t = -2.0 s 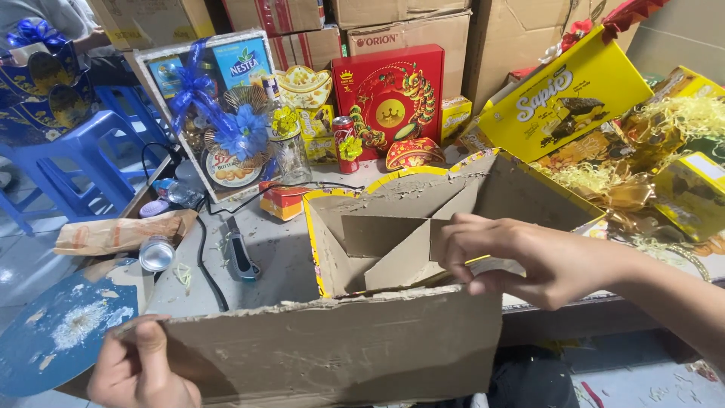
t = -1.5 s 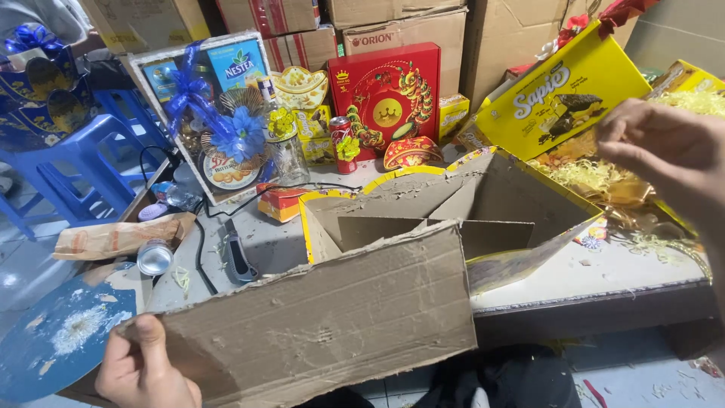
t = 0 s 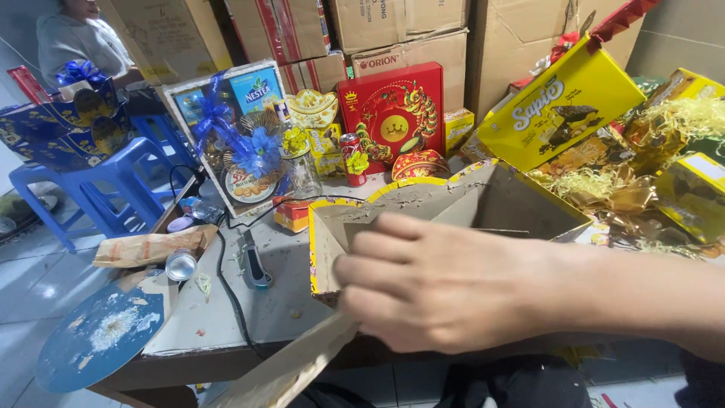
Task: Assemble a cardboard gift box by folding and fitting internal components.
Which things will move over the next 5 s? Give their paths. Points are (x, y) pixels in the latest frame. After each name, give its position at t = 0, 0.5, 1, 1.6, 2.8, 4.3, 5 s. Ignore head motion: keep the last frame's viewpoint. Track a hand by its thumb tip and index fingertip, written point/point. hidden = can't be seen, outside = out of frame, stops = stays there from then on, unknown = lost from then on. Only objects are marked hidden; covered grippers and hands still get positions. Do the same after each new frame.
brown cardboard insert panel: (292, 365) (201, 334) (171, 324) (217, 233) (420, 253) (430, 244) (435, 246)
yellow scalloped gift box with dividers: (442, 213) (442, 213) (427, 239) (416, 208) (405, 189) stops
right hand: (362, 331)/(373, 306) (322, 219)/(322, 209) (436, 284)/(440, 266) (419, 227)/(414, 205) (393, 192)/(401, 191) (464, 187)/(455, 176) (434, 193)/(431, 190)

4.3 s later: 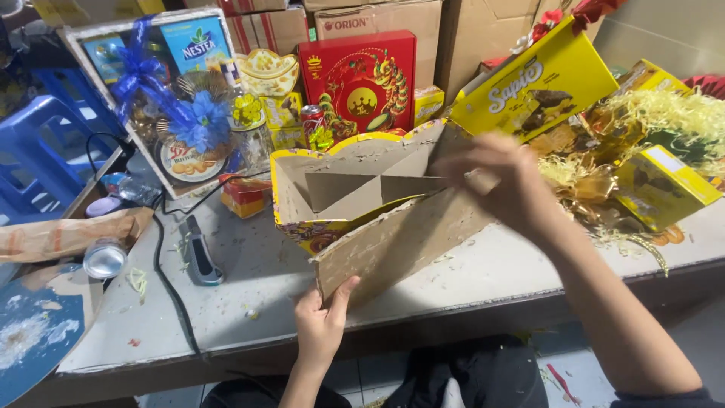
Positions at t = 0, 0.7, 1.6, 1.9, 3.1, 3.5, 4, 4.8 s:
brown cardboard insert panel: (406, 240) (415, 245) (422, 250) (413, 246) (427, 212) (435, 213) (431, 212) (418, 221)
left hand: (353, 285)/(349, 277) (357, 276)/(353, 277) (375, 221)/(379, 214) (384, 213)/(372, 230) (317, 248)/(302, 260) (315, 250)/(310, 260) (322, 246)/(316, 245) (323, 239)/(320, 239)
right hand: (449, 181)/(440, 168) (416, 187)/(413, 184) (426, 221)/(420, 203) (419, 220)/(417, 207) (318, 235)/(326, 234) (333, 241)/(326, 247) (312, 238)/(318, 239) (322, 214)/(322, 218)

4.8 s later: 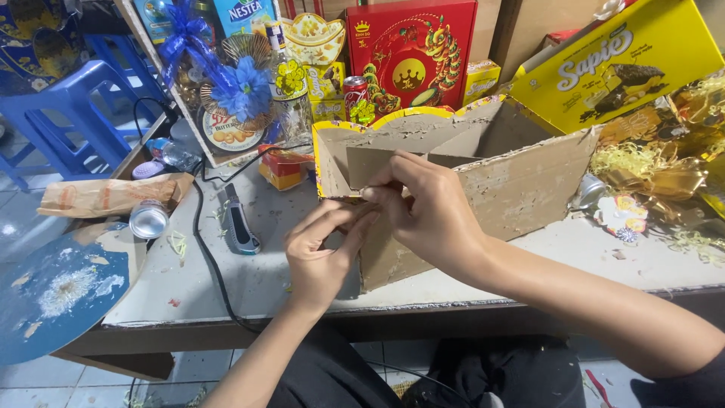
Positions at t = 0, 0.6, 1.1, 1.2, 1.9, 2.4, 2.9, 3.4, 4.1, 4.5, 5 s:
brown cardboard insert panel: (487, 202) (460, 204) (460, 206) (461, 205) (475, 212) (471, 220) (462, 223) (462, 216) (463, 207) (519, 202) (533, 199)
left hand: (376, 214)/(374, 213) (354, 217)/(345, 194) (354, 221)/(355, 205) (354, 221)/(356, 205) (361, 226)/(364, 208) (367, 233)/(370, 213) (374, 237)/(370, 211) (385, 239)/(387, 210) (372, 234)/(366, 213) (379, 249)/(369, 213) (384, 255)/(381, 236)
right hand: (376, 187)/(376, 191) (693, 102)/(675, 117) (594, 125)/(592, 100) (587, 123)/(580, 105) (667, 96)/(642, 95) (489, 177)/(495, 174) (487, 182)/(496, 187) (493, 171)/(493, 176) (639, 109)/(633, 109) (424, 223)/(415, 212) (403, 231)/(418, 237)

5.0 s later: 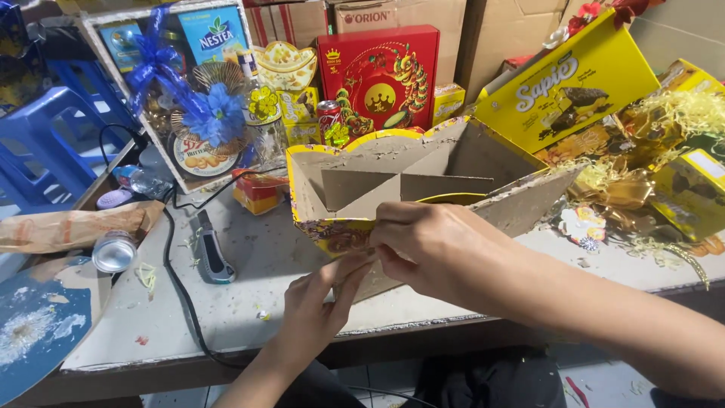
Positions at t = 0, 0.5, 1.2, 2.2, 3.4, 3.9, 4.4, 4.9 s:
brown cardboard insert panel: (498, 215) (461, 229) (481, 221) (449, 245) (422, 267) (440, 225) (447, 218) (466, 235)
left hand: (361, 277)/(357, 258) (366, 266)/(372, 246) (375, 269)/(384, 257) (390, 256)/(397, 244) (405, 266)/(411, 252) (370, 227)/(378, 201) (417, 192)/(413, 181) (459, 214)/(450, 212)
right hand: (378, 252)/(393, 258) (382, 267)/(386, 261) (392, 255)/(396, 254) (482, 203)/(471, 192) (430, 252)/(428, 252) (505, 202)/(495, 197) (459, 183)/(456, 180) (469, 213)/(477, 212)

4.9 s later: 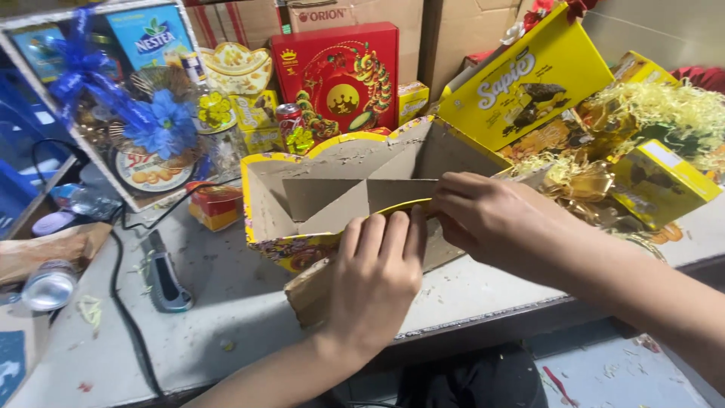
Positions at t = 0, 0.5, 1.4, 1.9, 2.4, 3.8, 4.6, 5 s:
brown cardboard insert panel: (433, 247) (422, 253) (437, 249) (441, 250) (439, 247) (419, 262) (393, 245) (401, 251)
left hand: (424, 227)/(415, 225) (399, 220)/(410, 219) (405, 237)/(423, 229) (418, 232)/(421, 229) (432, 226)/(417, 230) (496, 196)/(487, 202) (440, 136)/(425, 162) (492, 222)/(494, 217)
right hand: (436, 223)/(444, 221) (433, 225)/(428, 208) (439, 210)/(448, 228) (474, 197)/(451, 197) (498, 213)/(492, 191) (505, 207)/(504, 197) (503, 208)/(498, 200) (510, 214)/(503, 208)

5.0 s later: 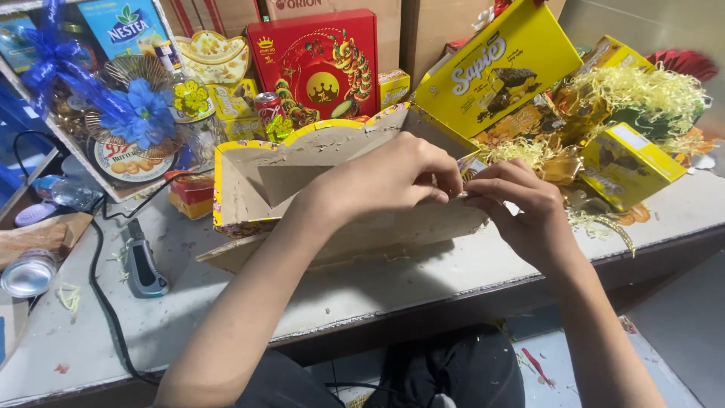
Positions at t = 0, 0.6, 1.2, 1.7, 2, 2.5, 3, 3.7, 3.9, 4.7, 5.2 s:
brown cardboard insert panel: (362, 235) (365, 248) (389, 234) (390, 244) (387, 246) (381, 232) (395, 245) (387, 237) (379, 238) (372, 240) (373, 242)
left hand: (449, 204)/(450, 199) (453, 200)/(443, 197) (454, 176)/(440, 172) (483, 211)/(469, 201) (461, 204)/(465, 204) (438, 169)/(451, 170) (455, 191)/(450, 191) (449, 198)/(445, 203) (440, 200)/(439, 204) (434, 199)/(432, 203) (442, 209)/(442, 209)
right hand: (469, 197)/(461, 191) (464, 202)/(461, 200) (506, 182)/(497, 182) (509, 188)/(493, 191) (504, 191)/(494, 196) (500, 183)/(496, 182) (501, 185)/(490, 188) (497, 185)/(485, 186) (493, 188)/(480, 185) (484, 192)/(474, 188) (490, 196)/(474, 196)

